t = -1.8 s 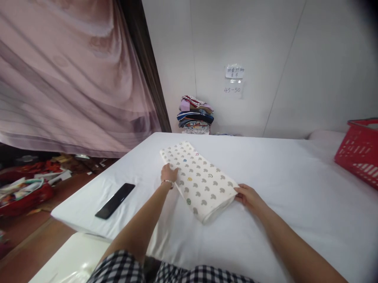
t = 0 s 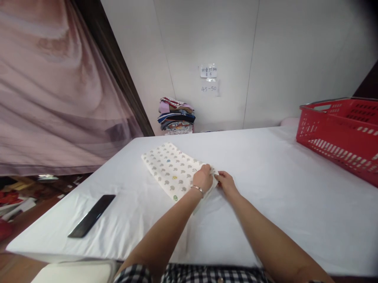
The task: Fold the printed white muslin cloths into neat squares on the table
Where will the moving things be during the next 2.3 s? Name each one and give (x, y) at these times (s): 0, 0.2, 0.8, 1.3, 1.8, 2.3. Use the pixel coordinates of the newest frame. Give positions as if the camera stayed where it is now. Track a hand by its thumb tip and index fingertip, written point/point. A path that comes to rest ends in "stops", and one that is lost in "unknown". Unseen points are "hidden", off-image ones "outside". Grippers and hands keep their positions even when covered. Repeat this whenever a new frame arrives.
white mushroom-print muslin cloth: (175, 171) (175, 171) (175, 170) (177, 173) (180, 174) (188, 179)
left hand: (209, 175)/(210, 171) (213, 176)/(213, 174) (210, 169)/(211, 172) (215, 180)/(217, 177) (194, 202)/(198, 192) (220, 208)/(213, 207)
right hand: (214, 175)/(216, 175) (215, 174)/(216, 174) (215, 174)/(217, 173) (217, 172)/(217, 174) (216, 177)/(217, 173) (229, 177)/(229, 172)

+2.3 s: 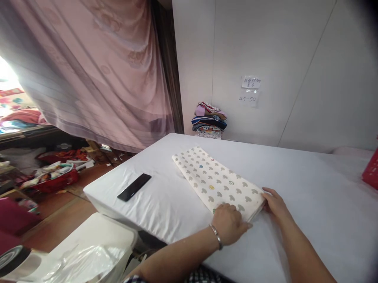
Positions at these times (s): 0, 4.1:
white mushroom-print muslin cloth: (216, 181) (232, 190)
left hand: (248, 222)/(239, 218) (194, 153)/(191, 157)
right hand: (261, 194)/(261, 188) (281, 173)/(286, 177)

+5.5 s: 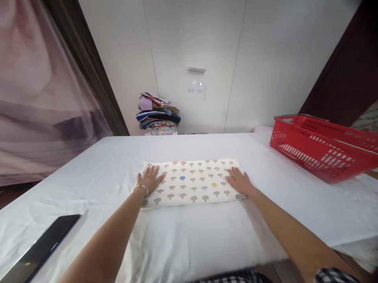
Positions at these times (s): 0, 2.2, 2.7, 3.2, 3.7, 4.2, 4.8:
white mushroom-print muslin cloth: (193, 182) (195, 186) (195, 176) (197, 181) (200, 191) (202, 193) (203, 192)
left hand: (163, 174)/(158, 167) (155, 171)/(148, 173) unknown
right hand: (228, 177)/(229, 170) (238, 164)/(243, 157) (236, 159)/(242, 155) (251, 177)/(253, 169) (253, 194)/(250, 183) (246, 208)/(237, 200) (239, 208)/(228, 202)

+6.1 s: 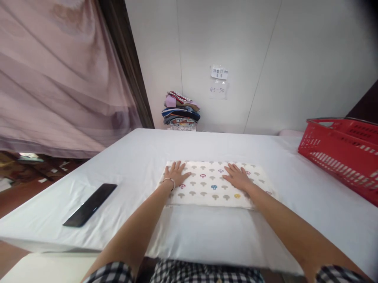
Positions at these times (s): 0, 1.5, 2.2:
left hand: (190, 172)/(184, 164) (162, 178)/(160, 180) (166, 189)/(158, 191)
right hand: (224, 175)/(225, 167) (202, 187)/(202, 176) (192, 194)/(191, 182)

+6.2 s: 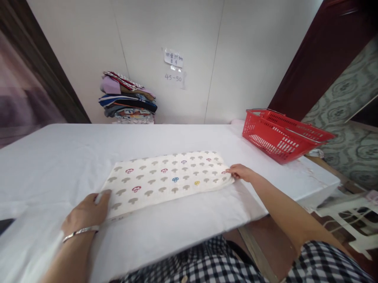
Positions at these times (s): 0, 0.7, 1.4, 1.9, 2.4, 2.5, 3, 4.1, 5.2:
right hand: (225, 171)/(231, 173) (229, 175)/(233, 177) (227, 186)/(218, 181) (225, 185)/(218, 181) (223, 185)/(218, 182) (224, 184)/(218, 181) (216, 177)/(211, 171) (218, 152)/(219, 152) (213, 149)/(209, 153)

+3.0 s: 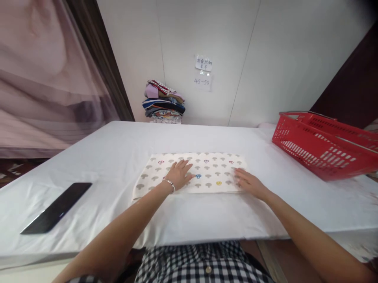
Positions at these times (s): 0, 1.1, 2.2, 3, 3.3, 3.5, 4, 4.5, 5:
left hand: (193, 175)/(192, 166) (190, 163)/(188, 157) (199, 165)/(199, 157) (198, 162)/(198, 155) (197, 162)/(198, 155) (200, 163)/(199, 156) (207, 190)/(211, 177) (209, 181)/(211, 177) (209, 187)/(212, 179)
right hand: (238, 180)/(233, 173) (242, 155)/(243, 155) (236, 152)/(232, 155) (237, 154)/(233, 154) (242, 157)/(240, 154) (246, 166)/(248, 159) (250, 170)/(252, 162) (256, 181)/(258, 171) (245, 185)/(239, 182)

